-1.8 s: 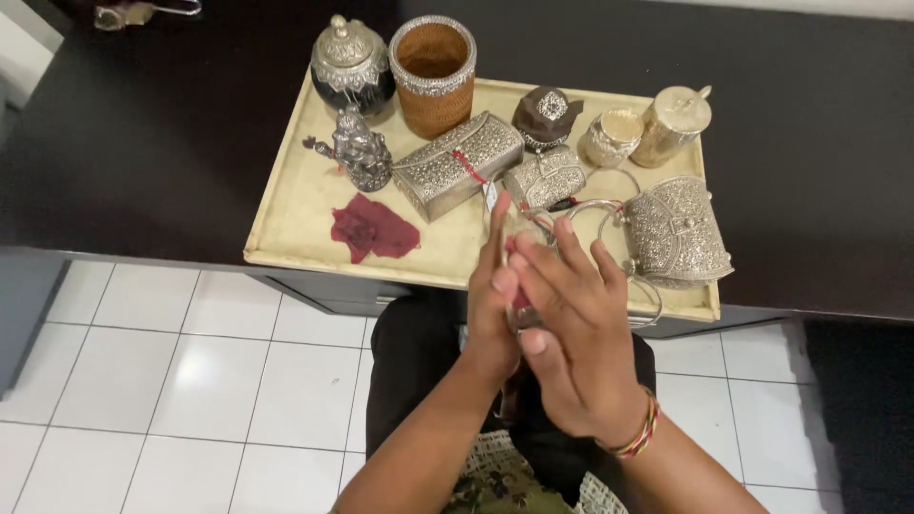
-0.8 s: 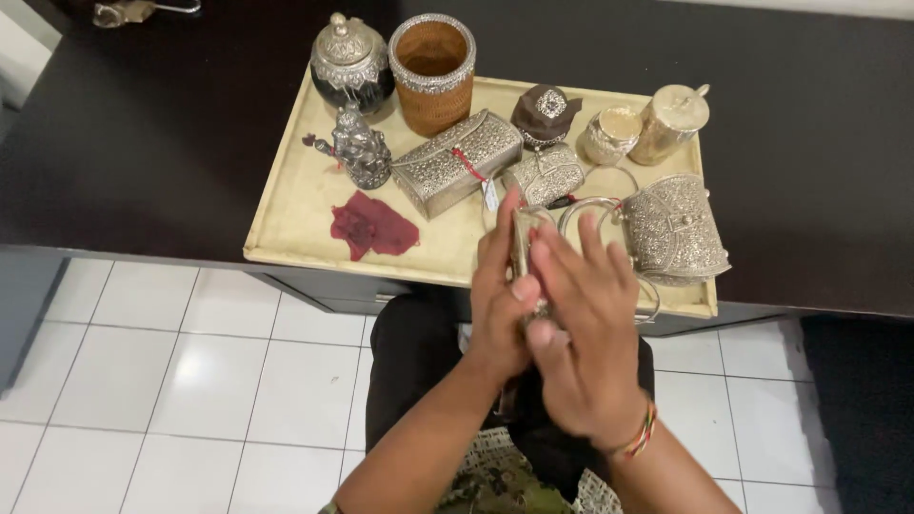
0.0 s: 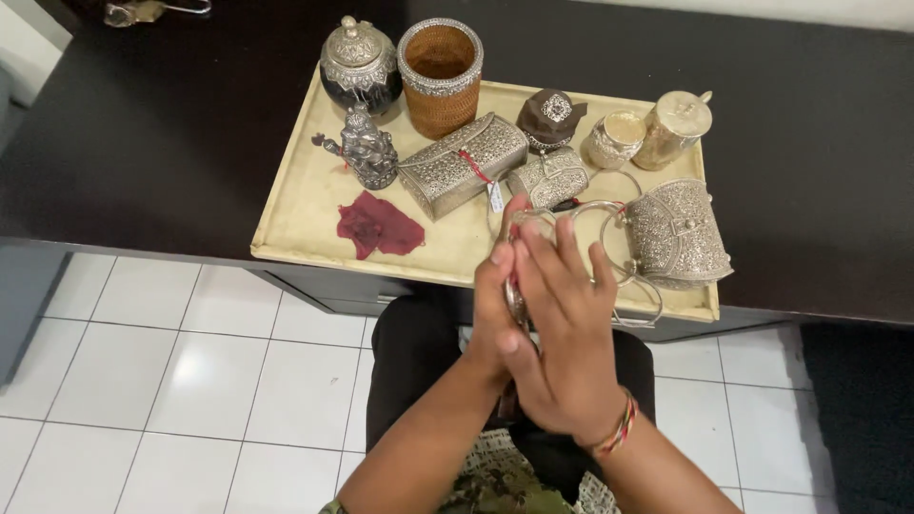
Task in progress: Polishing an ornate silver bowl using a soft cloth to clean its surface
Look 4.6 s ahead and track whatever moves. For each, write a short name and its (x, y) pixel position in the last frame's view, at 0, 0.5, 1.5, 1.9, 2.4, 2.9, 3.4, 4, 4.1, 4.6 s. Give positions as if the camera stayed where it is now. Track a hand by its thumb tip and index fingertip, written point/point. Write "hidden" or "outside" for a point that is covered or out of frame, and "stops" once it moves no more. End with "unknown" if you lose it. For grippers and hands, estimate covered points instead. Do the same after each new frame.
ornate oval silver bowl: (524, 271) (543, 269) (533, 245) (521, 252) (517, 257) (524, 263) (508, 262) (503, 261) (505, 264) (513, 274)
maroon polishing cloth: (517, 250) (546, 254) (555, 269) (532, 286) (522, 280) (521, 288) (551, 249) (554, 242) (558, 248) (555, 274)
left hand: (501, 248)/(522, 200) (529, 261)/(538, 203) (520, 248)/(509, 177) (485, 246)/(501, 190) (478, 236)/(516, 192) (495, 259)/(530, 202) (458, 247)/(520, 181) (444, 243)/(508, 201) (431, 233)/(514, 200) (443, 237)/(507, 227)
right hand: (508, 332)/(514, 244) (545, 334)/(545, 240) (524, 353)/(546, 261) (503, 368)/(519, 280) (490, 369)/(504, 290) (494, 377)/(530, 292) (533, 360)/(552, 262) (555, 279)/(553, 234) (548, 289)/(558, 239) (553, 323)/(578, 269)

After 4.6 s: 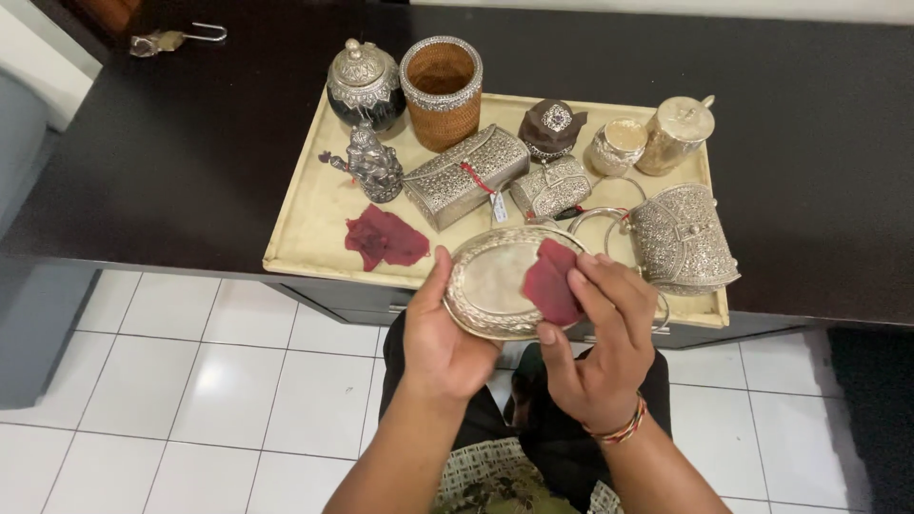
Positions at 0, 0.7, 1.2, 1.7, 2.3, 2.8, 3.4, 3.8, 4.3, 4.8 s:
ornate oval silver bowl: (514, 283) (518, 301) (533, 298) (555, 302) (556, 298) (554, 302) (553, 294) (548, 289) (548, 293) (550, 298)
maroon polishing cloth: (551, 283) (579, 295) (571, 279) (612, 250) (612, 259) (586, 275) (583, 263) (604, 246) (582, 231) (584, 236)
left hand: (444, 248)/(507, 236) (537, 349)/(518, 305) (552, 314)/(488, 328) (570, 328)/(491, 346) (576, 317)/(502, 340) (571, 325)/(508, 341) (564, 312)/(509, 335) (560, 308)/(500, 333) (574, 318)/(506, 330) (566, 315)/(508, 333)
right hand: (550, 331)/(574, 277) (597, 317)/(592, 286) (585, 300)/(585, 283) (625, 282)/(608, 260) (608, 312)/(621, 259) (563, 332)/(563, 303) (581, 309)/(576, 286) (637, 248)/(611, 232) (596, 269)/(593, 231) (584, 294)/(595, 250)

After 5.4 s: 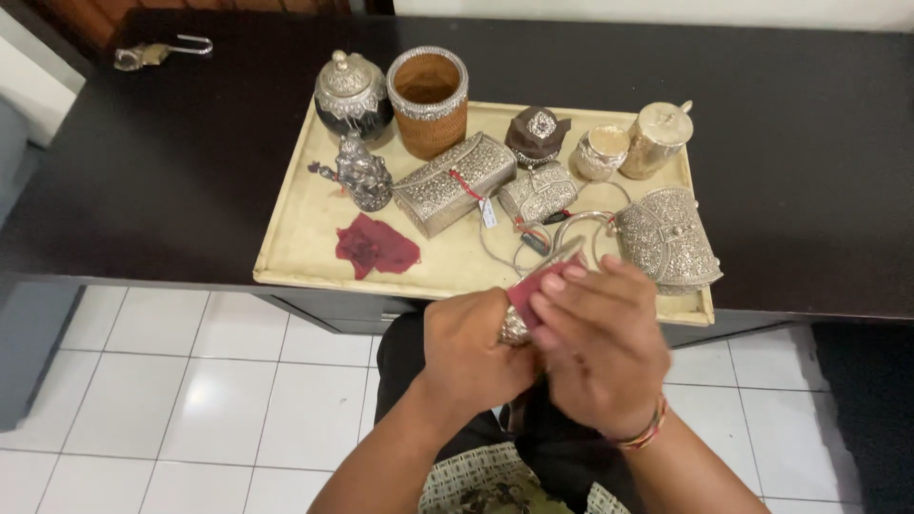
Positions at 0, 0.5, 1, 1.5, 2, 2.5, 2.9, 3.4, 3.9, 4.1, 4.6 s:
ornate oval silver bowl: (538, 297) (547, 319) (548, 340) (541, 357) (527, 342) (527, 350) (522, 360) (518, 356) (516, 357) (504, 345) (518, 354)
maroon polishing cloth: (540, 290) (603, 294) (602, 325) (604, 342) (549, 341) (566, 353) (552, 364) (575, 382) (528, 367) (541, 358) (536, 357)
left hand: (536, 319)/(501, 336) (559, 337)/(494, 352) (565, 360)/(514, 351) (568, 387)/(486, 373) (510, 308)/(485, 346) (505, 302)/(478, 352) (498, 300)/(469, 356) (468, 281)/(443, 340) (500, 292)/(467, 352) (456, 264)/(432, 328) (504, 282)/(471, 345)
right hand: (538, 323)/(535, 304) (614, 273)/(603, 258) (604, 302)/(592, 297) (626, 330)/(606, 315) (564, 332)/(553, 317) (581, 345)/(574, 326) (571, 362)/(558, 335) (582, 368)/(568, 365) (540, 356)/(527, 343) (558, 346)/(543, 332) (547, 348)/(524, 342)

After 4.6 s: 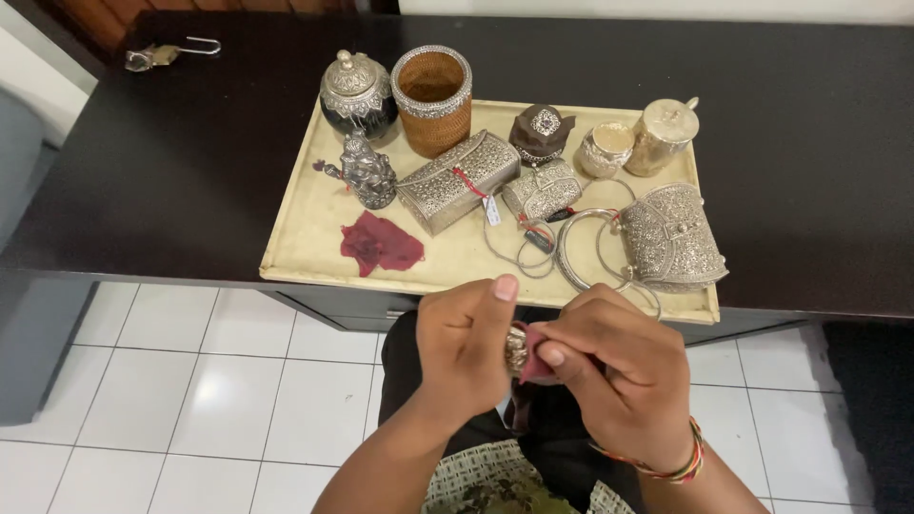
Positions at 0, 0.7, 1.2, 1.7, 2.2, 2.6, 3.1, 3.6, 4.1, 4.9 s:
ornate oval silver bowl: (520, 351) (513, 361) (502, 348) (504, 336) (518, 333) (506, 330) (518, 349) (505, 331) (528, 324) (539, 350)
maroon polishing cloth: (537, 354) (533, 363) (533, 356) (558, 355) (538, 337) (560, 346) (525, 350) (567, 362) (588, 328) (588, 342)
left hand: (506, 280)/(473, 342) (481, 285)/(452, 339) (469, 274)/(442, 331) (448, 253)/(439, 311) (505, 276)/(478, 327) (449, 248)/(434, 307) (509, 282)/(474, 342) (444, 243)/(423, 300) (465, 256)/(475, 298) (500, 279)/(476, 348)
right hand: (549, 345)/(526, 340) (535, 350)/(517, 360) (539, 340)/(533, 353) (565, 340)/(558, 354) (546, 322)/(532, 345) (573, 336)/(556, 336) (534, 337)/(526, 341) (576, 352)/(568, 351) (603, 315)/(587, 336) (607, 341)/(586, 358)

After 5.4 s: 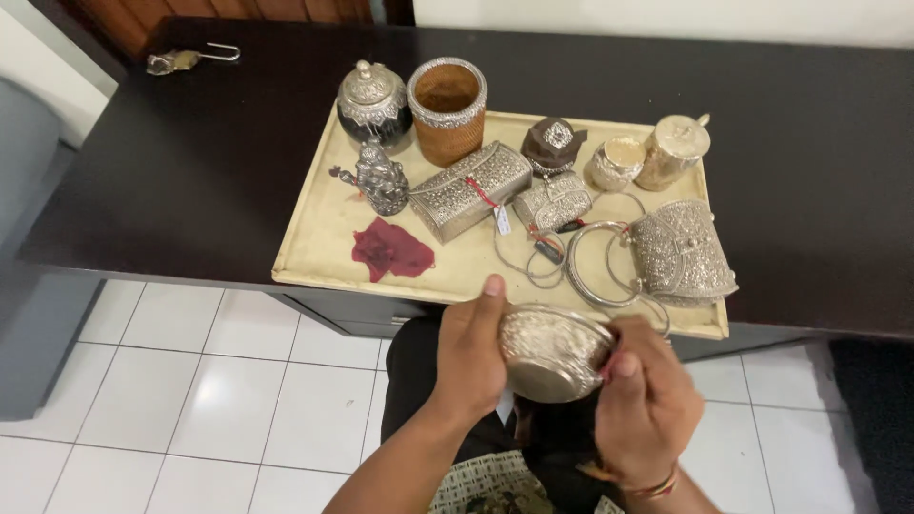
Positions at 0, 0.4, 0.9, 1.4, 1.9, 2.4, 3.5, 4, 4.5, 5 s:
ornate oval silver bowl: (554, 353) (534, 321) (530, 319) (524, 320) (520, 259) (519, 245) (516, 264) (511, 271) (514, 266) (518, 274)
maroon polishing cloth: (610, 360) (588, 354) (595, 305) (610, 285) (548, 263) (608, 228) (515, 280) (532, 243) (485, 285) (525, 241)
left hand: (494, 280)/(488, 339) (462, 257)/(499, 292) (469, 307)/(528, 285) (476, 305)/(550, 261) (465, 204)/(548, 202) (474, 203)/(534, 177) (501, 219)/(542, 194) (511, 221)/(549, 202) (507, 214)/(552, 193) (519, 220)/(551, 203)
right hand: (628, 365)/(603, 384) (594, 350)/(563, 341) (595, 311)/(578, 331) (624, 294)/(610, 302) (562, 272)/(559, 254) (610, 233)/(620, 228) (523, 282)/(520, 271) (539, 238)/(537, 238) (497, 283)/(495, 282) (523, 244)/(527, 244)

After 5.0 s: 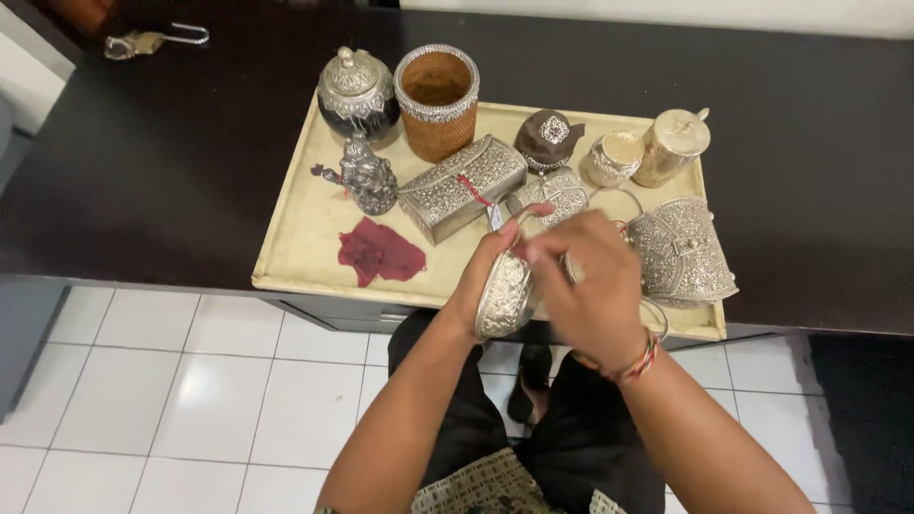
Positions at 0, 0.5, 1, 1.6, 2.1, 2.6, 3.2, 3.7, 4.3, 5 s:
maroon polishing cloth: (524, 250) (481, 314) (498, 289) (554, 296) (563, 275) (518, 288) (510, 262) (493, 266) (512, 239) (507, 252)
left hand: (515, 224)/(548, 204) (500, 211)/(552, 214) (507, 227)/(545, 227) (502, 211)/(555, 222) (501, 207)/(552, 216) (502, 210)/(571, 237) (495, 203)/(546, 211) (503, 209)/(548, 219) (500, 204)/(545, 213) (503, 205)/(548, 222)
right hand: (521, 253)/(525, 253) (487, 303)/(488, 306) (505, 290)/(504, 281) (555, 289)/(567, 281) (570, 254)/(584, 235) (538, 263)/(544, 260) (511, 292)/(503, 271) (504, 295)/(492, 279) (522, 276)/(508, 247) (522, 284)/(511, 266)

